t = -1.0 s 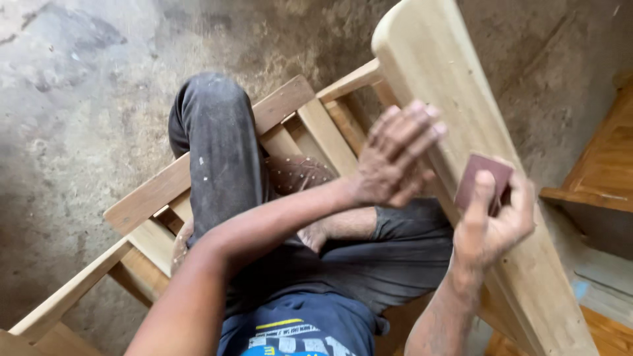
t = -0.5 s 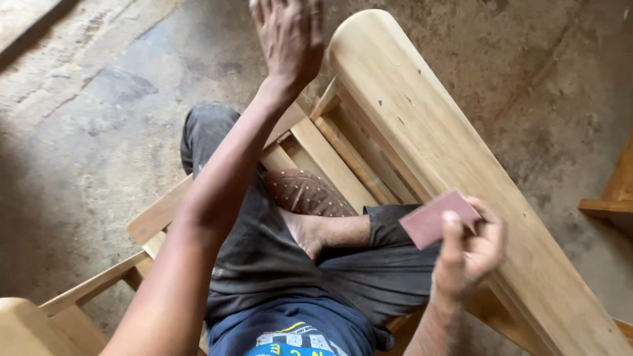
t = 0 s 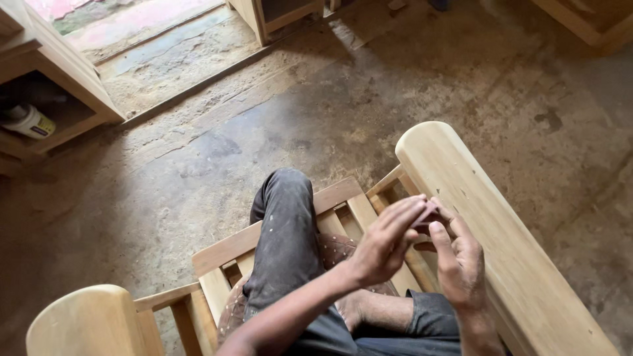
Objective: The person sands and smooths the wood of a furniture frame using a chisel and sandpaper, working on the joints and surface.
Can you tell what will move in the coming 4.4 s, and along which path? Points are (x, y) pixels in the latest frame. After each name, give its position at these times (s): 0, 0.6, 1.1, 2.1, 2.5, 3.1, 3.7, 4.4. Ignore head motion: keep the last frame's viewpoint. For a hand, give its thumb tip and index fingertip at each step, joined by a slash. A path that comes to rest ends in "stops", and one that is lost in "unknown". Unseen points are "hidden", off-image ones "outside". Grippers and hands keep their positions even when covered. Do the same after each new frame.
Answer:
reddish-brown sandpaper piece: (426, 215) (407, 171) (392, 139) (387, 128) (387, 123) (391, 144) (394, 110) (396, 148)
left hand: (422, 238)/(424, 199) (382, 154)/(377, 128) (401, 148)/(383, 121) (406, 136)/(376, 108) (418, 142)/(376, 107) (430, 161)/(376, 127) (385, 119)/(395, 101) (418, 159)/(379, 130)
right hand: (435, 224)/(430, 204) (466, 238)/(506, 203) (462, 228)/(500, 192) (451, 227)/(492, 191) (450, 226)/(491, 193) (447, 219)/(488, 188) stops

